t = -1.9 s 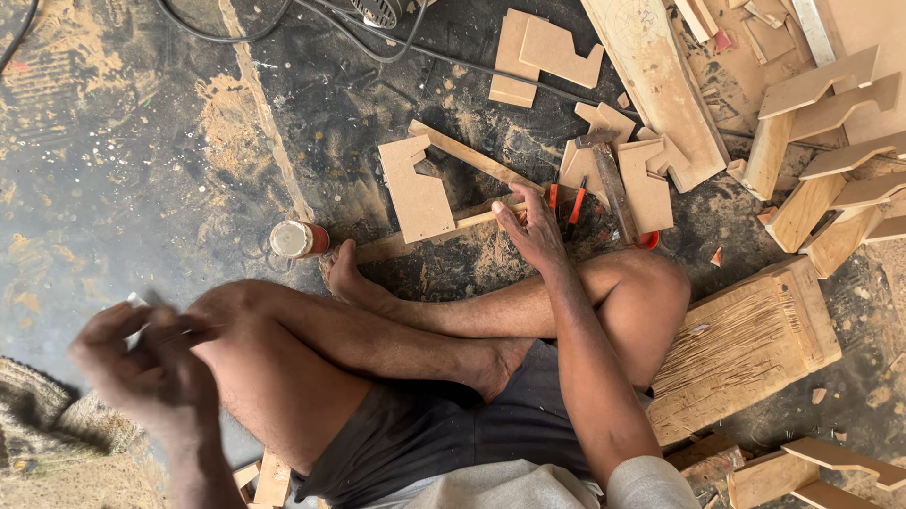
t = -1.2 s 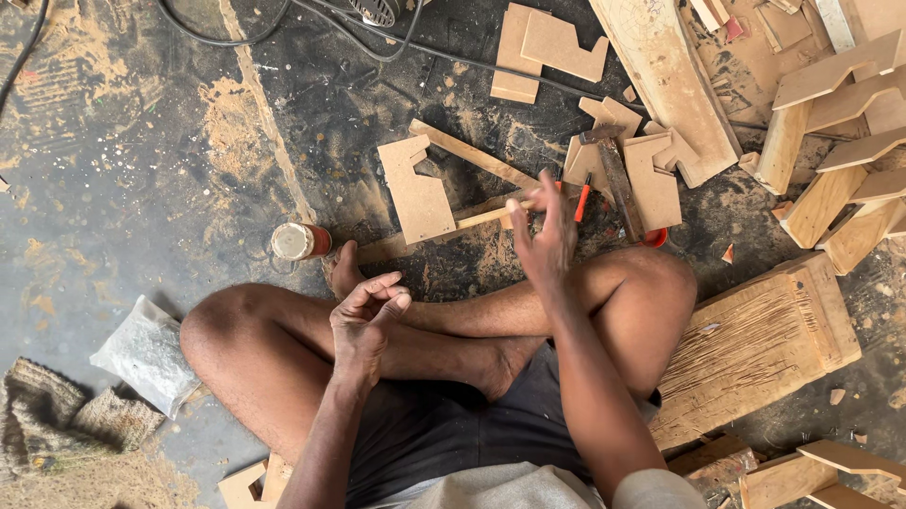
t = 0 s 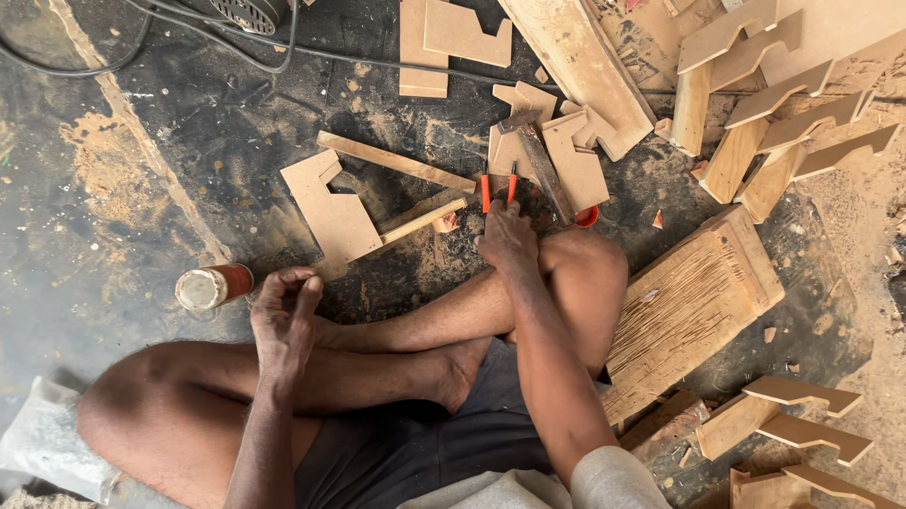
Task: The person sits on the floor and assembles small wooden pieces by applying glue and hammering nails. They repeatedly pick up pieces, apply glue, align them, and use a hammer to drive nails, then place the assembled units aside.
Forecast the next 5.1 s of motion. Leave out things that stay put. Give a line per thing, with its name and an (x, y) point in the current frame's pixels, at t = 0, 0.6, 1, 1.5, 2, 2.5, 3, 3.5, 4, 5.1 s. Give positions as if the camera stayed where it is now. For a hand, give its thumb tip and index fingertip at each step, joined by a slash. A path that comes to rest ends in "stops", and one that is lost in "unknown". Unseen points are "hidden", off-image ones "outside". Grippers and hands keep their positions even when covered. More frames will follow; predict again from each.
hammer with wooden handle: (539, 158) (539, 158) (520, 153) (515, 166) (485, 212) (457, 225) (402, 190) (353, 182) (353, 179) (378, 186)
left hand: (315, 282)/(314, 277) (322, 261)/(324, 256) (329, 260)/(334, 254) (333, 257)/(342, 250) (337, 255)/(346, 251) (335, 263)/(345, 256) (331, 256)/(337, 255) (300, 237)/(300, 231) (309, 237)/(315, 231) (312, 237)/(301, 231)
right hand: (482, 243)/(500, 211) (527, 205)/(546, 159) (518, 176)/(535, 172) (521, 187)/(512, 175) (483, 261)/(497, 228) (456, 274)/(465, 233) (410, 234)/(426, 178) (384, 219)/(384, 169) (385, 217)/(388, 170) (394, 229)/(407, 194)

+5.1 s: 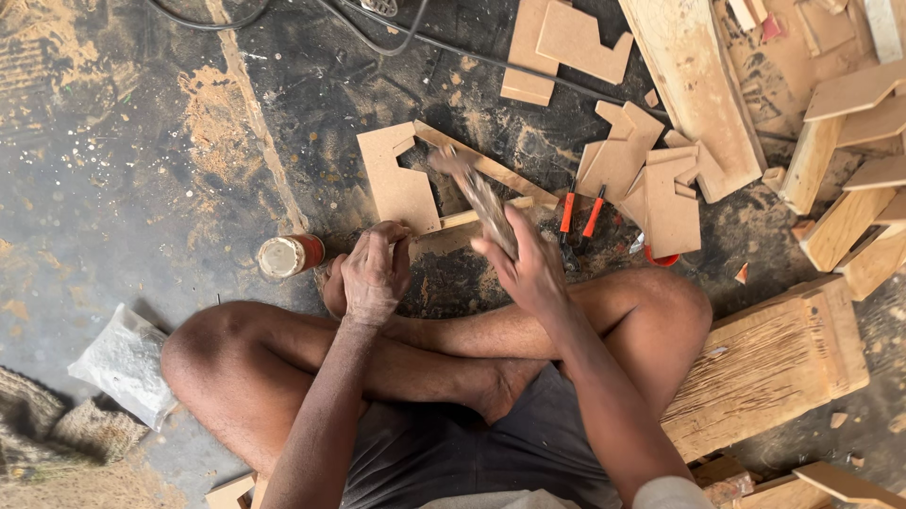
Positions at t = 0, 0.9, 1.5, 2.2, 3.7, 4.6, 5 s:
hammer with wooden handle: (478, 195) (426, 258) (417, 261) (421, 256) (435, 265) (432, 265) (446, 274)
left hand: (406, 236)/(398, 229) (387, 244)/(370, 233) (379, 243)/(360, 230) (377, 246)/(360, 232) (371, 221)/(366, 217) stops
right hand: (484, 242)/(504, 207) (456, 305)/(452, 260) (441, 297)/(436, 251) (445, 305)/(447, 257) (443, 308)/(456, 262) (442, 309)/(450, 267) (447, 311)/(457, 274)

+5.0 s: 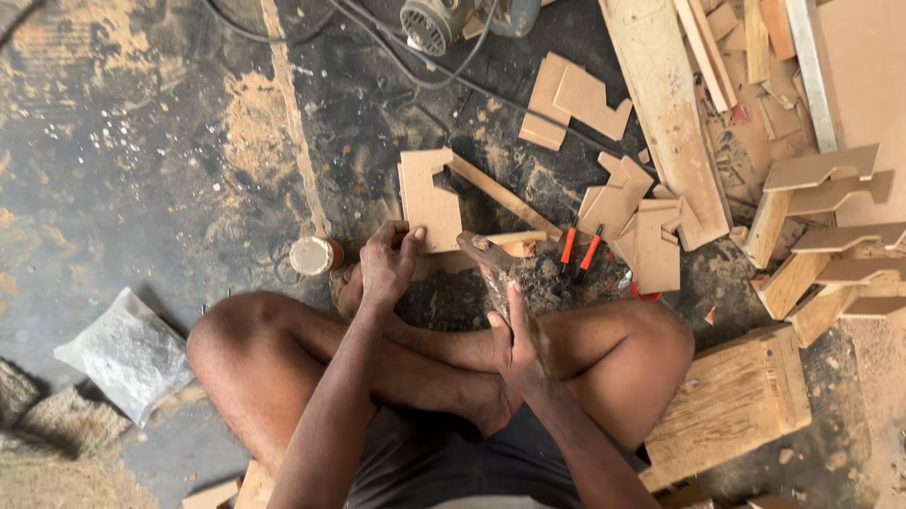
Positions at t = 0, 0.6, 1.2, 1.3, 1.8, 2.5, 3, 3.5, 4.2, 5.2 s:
hammer with wooden handle: (494, 279) (480, 272) (467, 268) (487, 270) (461, 269) (500, 268) (557, 264) (557, 269) (508, 279) (508, 279)
orange-handled pincers: (578, 254) (578, 254) (578, 254) (578, 254) (578, 254) (578, 254) (578, 254) (578, 254) (592, 248) (438, 232)
wooden stand with two notched side panels: (442, 213) (442, 215) (444, 217) (444, 215) (446, 215) (448, 217) (458, 222) (465, 225) (451, 222) (412, 205)
left hand: (420, 225)/(411, 221) (422, 230)/(412, 226) (423, 224)/(412, 221) (422, 227)/(412, 224) (424, 229)/(415, 226) (424, 230)/(413, 228) (444, 260)/(412, 220) (449, 258)/(424, 220) (439, 259)/(404, 219) (398, 234)/(400, 226)
right hand: (489, 313)/(508, 278) (482, 312)/(499, 271) (482, 313)/(491, 273) (489, 311)/(506, 274) (478, 316)/(486, 274) (503, 310)/(524, 267) (557, 291)/(582, 261) (557, 273)/(573, 259) (567, 260)/(641, 223) (442, 216)/(432, 209)

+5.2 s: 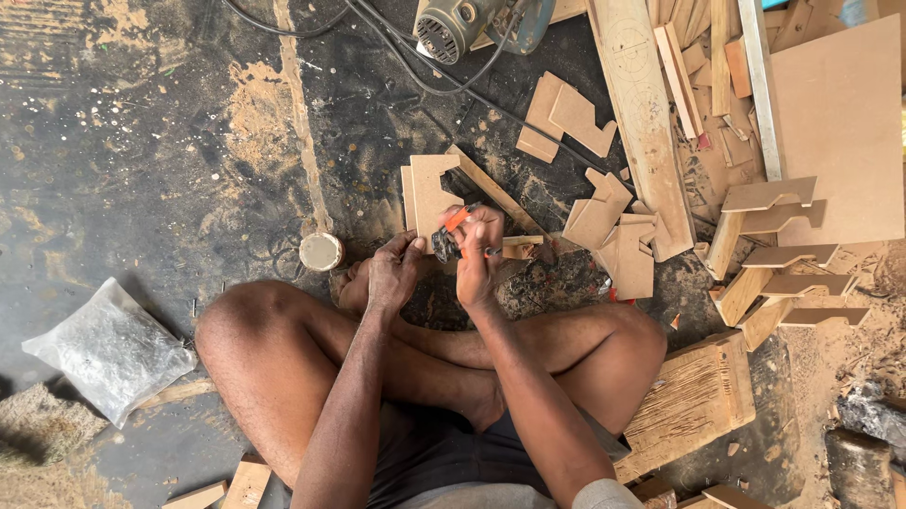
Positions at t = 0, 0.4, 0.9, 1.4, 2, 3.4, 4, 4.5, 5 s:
orange-handled pincers: (453, 233) (448, 234) (461, 247) (448, 241) (465, 240) (556, 276) stops
wooden stand with two notched side panels: (437, 206) (435, 206) (435, 208) (437, 207) (436, 206) (439, 294) (460, 323) (502, 327) (529, 331)
left hand: (424, 233)/(423, 226) (427, 236)/(424, 235) (429, 232)/(426, 234) (426, 233)/(426, 234) (427, 232)/(428, 234) (446, 255)/(463, 244) (497, 315)/(524, 296) (586, 384)/(569, 323) (650, 399)/(635, 329)
right hand: (482, 218)/(468, 211) (461, 220)/(445, 210) (492, 205)/(477, 214) (472, 228)/(449, 232) (491, 216)/(468, 215) (528, 349)/(516, 323) (565, 458)/(544, 415) (633, 479)/(596, 435) outside/(648, 438)

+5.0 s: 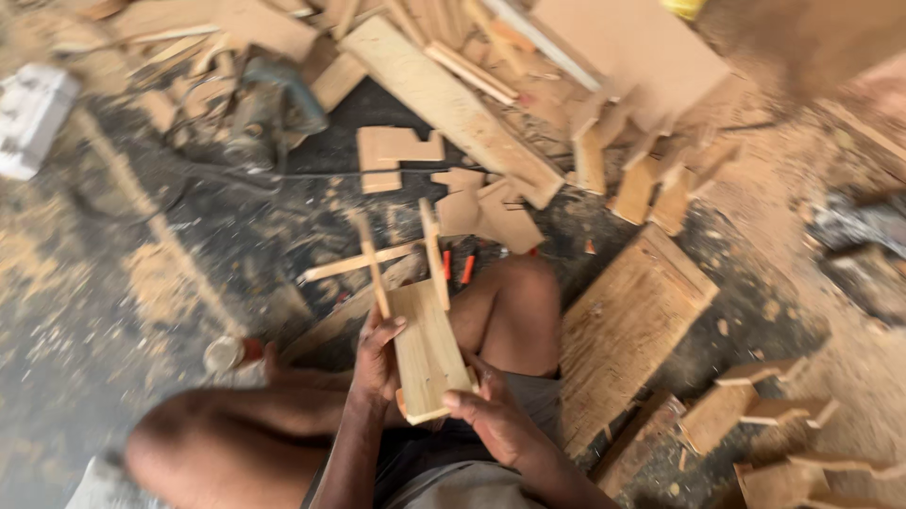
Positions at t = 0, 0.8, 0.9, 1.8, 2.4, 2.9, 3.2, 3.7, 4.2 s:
wooden stand with two notched side panels: (422, 325) (739, 245) (751, 236) (727, 220) stops
left hand: (401, 321)/(396, 278) (497, 336)/(491, 305) (500, 334)/(492, 302) (489, 320)/(488, 295) (492, 310)/(491, 284) (488, 327)/(481, 305) (410, 383)/(392, 360) outside outside
right hand: (449, 394)/(438, 352) (740, 262)/(751, 247) (754, 245)/(765, 231) (737, 218)/(752, 225) (743, 228)/(765, 222) (640, 248)/(645, 244) (570, 235)/(580, 225) (377, 310)/(382, 289) (364, 310)/(362, 292)

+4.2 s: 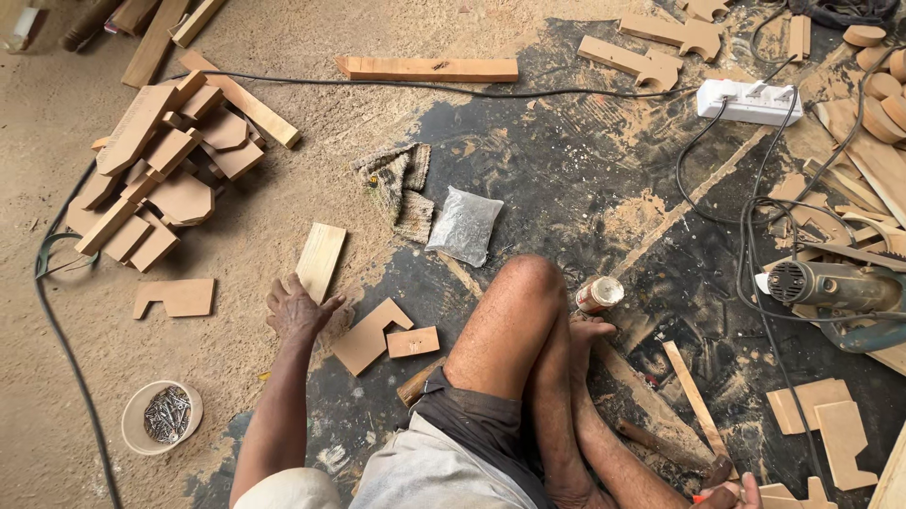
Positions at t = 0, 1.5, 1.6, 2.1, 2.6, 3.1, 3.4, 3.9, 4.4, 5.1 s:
long thin wooden strip: (695, 399) (695, 399) (695, 399) (695, 399) (695, 399) (695, 399) (707, 404) (771, 412) stops
pale wooden board with small cross block: (314, 271) (633, 427) (634, 428) (657, 439) (685, 433) (709, 385) (705, 372) (713, 356) (726, 352) (735, 333)
red glue bottle with cream cap: (599, 296) (599, 296) (599, 296) (599, 296) (599, 296) (599, 296) (599, 296) (599, 296) (599, 296) (589, 279)
left hand: (348, 295)/(295, 271) (623, 445)/(666, 403) (634, 434)/(688, 410) (642, 429)/(688, 431) (679, 420)/(725, 409) (682, 352)/(711, 342) (695, 345)/(721, 332) (695, 341)/(722, 320) (690, 332)/(717, 320) (672, 291)/(664, 254)
right hand: (749, 463)/(770, 460) (760, 471)/(786, 422) (748, 477)/(781, 434) (760, 476)/(823, 455) (822, 486)/(815, 452) (797, 422)/(829, 415) (790, 405)/(814, 402) (803, 412)/(848, 417) (766, 369)/(804, 361) (768, 359)/(805, 341)

